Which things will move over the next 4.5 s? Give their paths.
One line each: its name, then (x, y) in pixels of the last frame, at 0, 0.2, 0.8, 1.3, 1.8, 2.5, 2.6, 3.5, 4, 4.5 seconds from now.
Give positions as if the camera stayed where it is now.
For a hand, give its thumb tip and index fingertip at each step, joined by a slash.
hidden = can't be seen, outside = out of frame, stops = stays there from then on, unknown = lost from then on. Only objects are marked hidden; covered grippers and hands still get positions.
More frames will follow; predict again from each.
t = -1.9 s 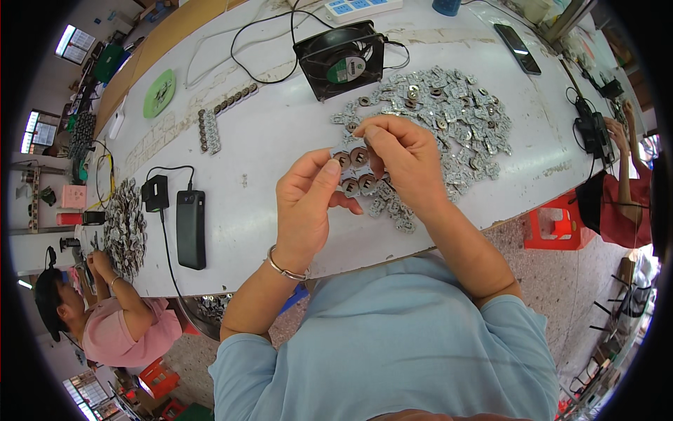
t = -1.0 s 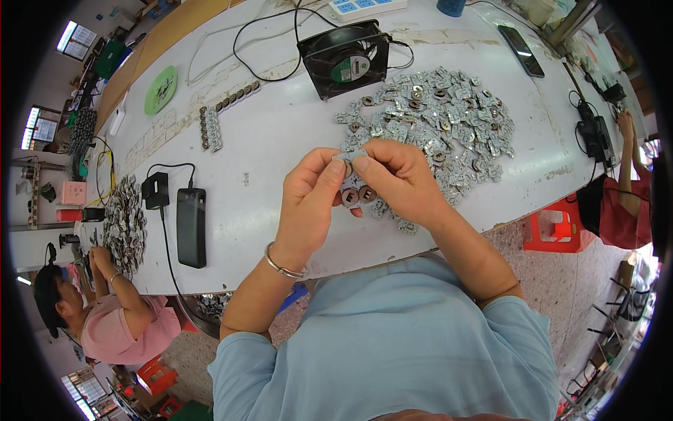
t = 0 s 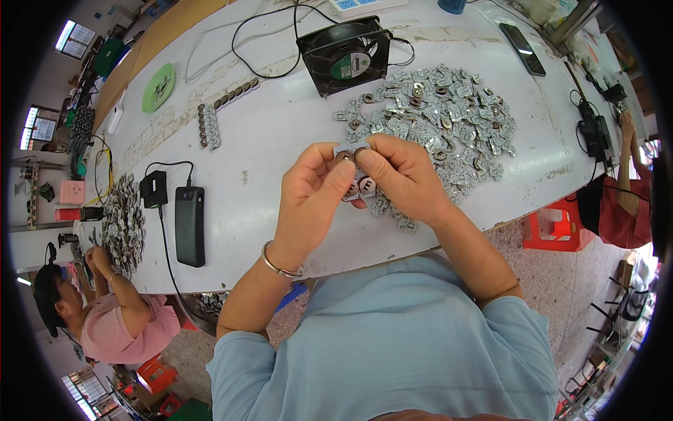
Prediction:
pair of metal magnetic snaps: (359, 188) (357, 189) (360, 194) (364, 199) (364, 200) (363, 204) (364, 203) (359, 188) (362, 189) (354, 191)
left hand: (340, 160)/(350, 155) (342, 167)/(349, 154) (344, 170)/(352, 160) (344, 162)/(353, 170) (345, 164)/(350, 173) (343, 165)/(349, 173) (343, 164)/(350, 172) (341, 165)/(349, 178) (339, 166)/(349, 172) (332, 163)/(348, 170)
right hand: (360, 157)/(362, 172) (366, 158)/(365, 175) (364, 165)/(361, 180) (358, 161)/(355, 168) (359, 162)/(357, 173) (358, 166)/(354, 174) (359, 163)/(353, 173) (362, 153)/(357, 156) (363, 151)/(355, 157) (357, 161)/(355, 163)

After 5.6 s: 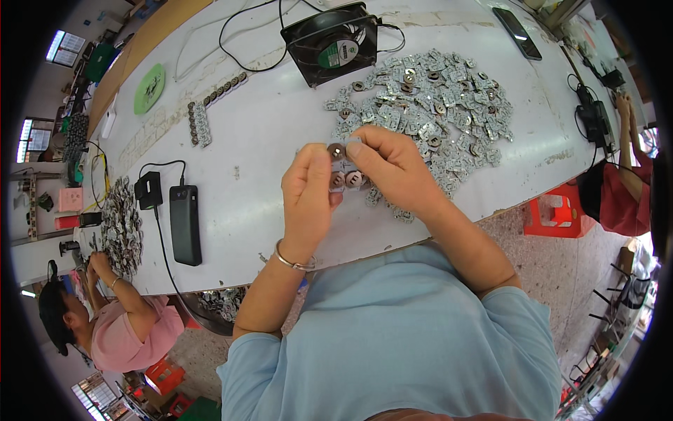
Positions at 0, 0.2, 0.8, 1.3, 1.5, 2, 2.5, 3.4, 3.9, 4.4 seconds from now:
pair of metal magnetic snaps: (346, 180) (343, 172) (340, 185) (290, 178) (281, 175) hidden hidden (278, 181) stops
pair of metal magnetic snaps: (343, 151) (347, 143) (353, 156) (350, 154) (345, 165) (336, 173) (332, 171) (349, 170) (349, 175) (370, 169)
left hand: (324, 151)/(342, 159) (331, 164)/(344, 161) (340, 182)/(351, 176) (291, 178)/(292, 168) (285, 174)/(281, 162) (322, 172)/(331, 172) (311, 165)/(322, 160) (340, 191)/(343, 167) (341, 175)/(349, 156) (364, 168)/(381, 164)
right hand: (348, 155)/(347, 163) (357, 144)/(355, 158) (354, 152)/(358, 173) (343, 154)/(347, 170) (342, 176)/(348, 178) (343, 189)/(350, 185) (372, 165)/(351, 146) (352, 170)/(345, 176) (397, 147)/(374, 112) (377, 170)/(341, 135)

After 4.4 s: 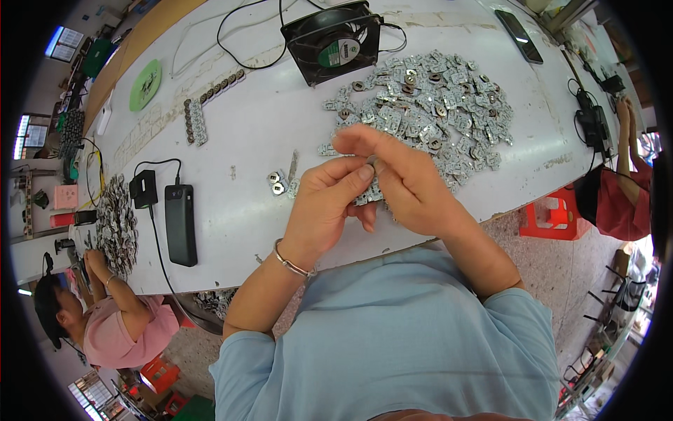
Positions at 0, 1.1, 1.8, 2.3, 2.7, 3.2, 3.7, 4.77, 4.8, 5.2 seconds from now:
pair of metal magnetic snaps: (370, 171) (362, 171) (363, 164) (363, 163) (335, 159) (355, 132) (356, 134) (342, 105) stops
left hand: (364, 170)/(381, 166) (351, 182)/(363, 156) (353, 165)/(350, 179) (349, 162)/(356, 174) (328, 142)/(342, 151) (332, 137)/(343, 125) (335, 139)/(346, 118) (326, 111)/(333, 93) (326, 111)/(333, 93) (330, 111)/(339, 92)
right hand: (377, 172)/(342, 135) (374, 172)/(372, 179) (374, 161)/(371, 172) (369, 153)/(367, 168) (374, 141)/(372, 154) (374, 129)/(372, 139) (369, 133)/(370, 141) (346, 100)/(353, 117) (345, 100)/(353, 117) (346, 94)/(359, 116)

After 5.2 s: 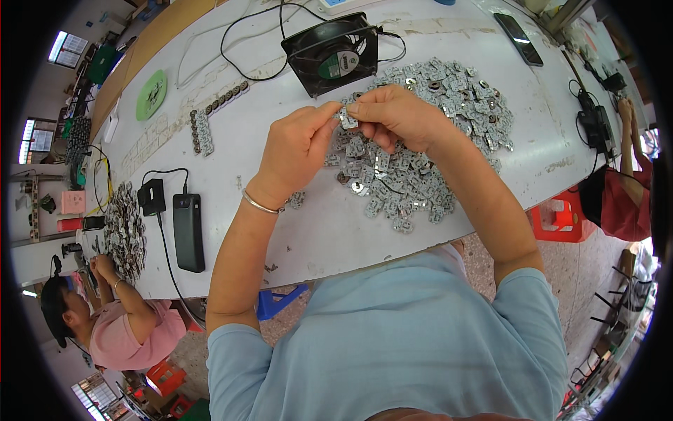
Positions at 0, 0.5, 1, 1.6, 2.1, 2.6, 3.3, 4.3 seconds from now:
pair of metal magnetic snaps: (347, 117) (343, 111) (345, 112) (359, 154) (361, 164) (335, 148) (355, 155) (361, 169)
small dark metal disc: hidden hidden hidden hidden hidden (397, 120) (367, 149) (390, 140)
left hand: (331, 123)/(339, 104) (333, 119)/(337, 105) (338, 128)/(332, 109) (350, 158)/(349, 135) (357, 175)/(355, 159) (331, 155)/(331, 150) (352, 164)/(357, 159) (358, 176)/(362, 168)
right hand: (346, 105)/(359, 127) (342, 100)/(354, 123) (352, 108)/(357, 119) (365, 162)/(369, 146) (368, 172)/(379, 160) (406, 123)/(399, 122) (377, 152)/(370, 146) (399, 142)/(383, 137)

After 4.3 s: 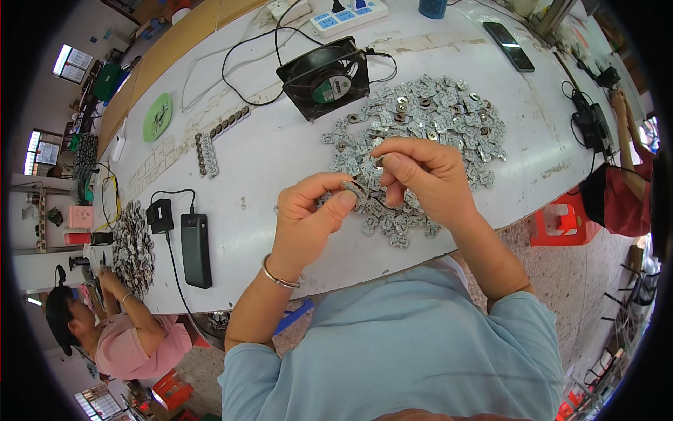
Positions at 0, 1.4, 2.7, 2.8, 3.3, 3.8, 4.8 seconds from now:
pair of metal magnetic snaps: (353, 189) (351, 183) (348, 170) (349, 169) (354, 170) (358, 171) (336, 137)
small dark metal disc: (380, 161) (364, 176) (359, 166) (359, 165) hidden hidden hidden
left hand: (351, 196)/(355, 189) (347, 188)/(345, 181) (341, 173)/(340, 168) (341, 173)/(341, 168) (348, 178)/(347, 179) (354, 188)/(352, 157) (326, 146)/(325, 129)
right hand: (388, 162)/(373, 158) (378, 170)/(365, 161) (360, 173)/(359, 175) (360, 172)/(356, 174) (365, 171)/(360, 174) (370, 165)/(367, 175) (349, 134)/(349, 135)

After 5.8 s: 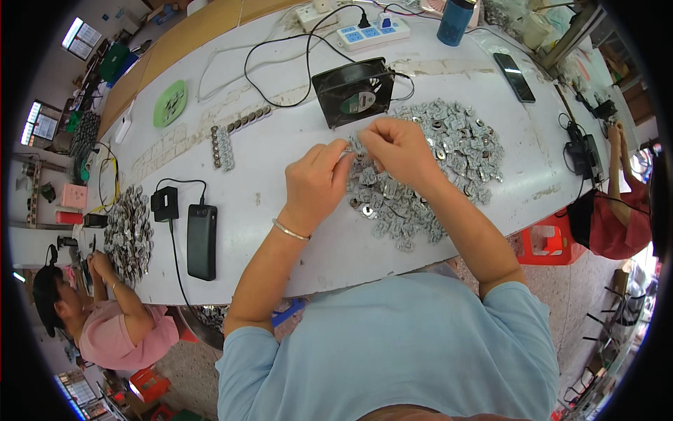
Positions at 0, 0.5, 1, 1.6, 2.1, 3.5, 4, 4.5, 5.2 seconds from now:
pair of metal magnetic snaps: (355, 145) (391, 165) (369, 173) (376, 178) (379, 174) (376, 156) (364, 141) (360, 141) hidden
small dark metal disc: hidden hidden (418, 160) (385, 172) hidden (386, 153) hidden hidden (439, 169)
left hand: (347, 155)/(345, 140) (387, 174)/(384, 166) (364, 176)/(379, 157) (365, 190)/(384, 152) (370, 180)/(383, 149) (364, 164)/(369, 151) (354, 152)/(356, 136) (357, 153)/(350, 139) (303, 206)/(298, 188)
right hand: (361, 136)/(365, 148) (398, 171)/(395, 171) (425, 162)/(418, 162) (390, 179)/(384, 180) (391, 174)/(386, 185) (387, 159)/(388, 163) (373, 137)/(374, 146) (364, 134)/(368, 149) (442, 170)/(439, 167)

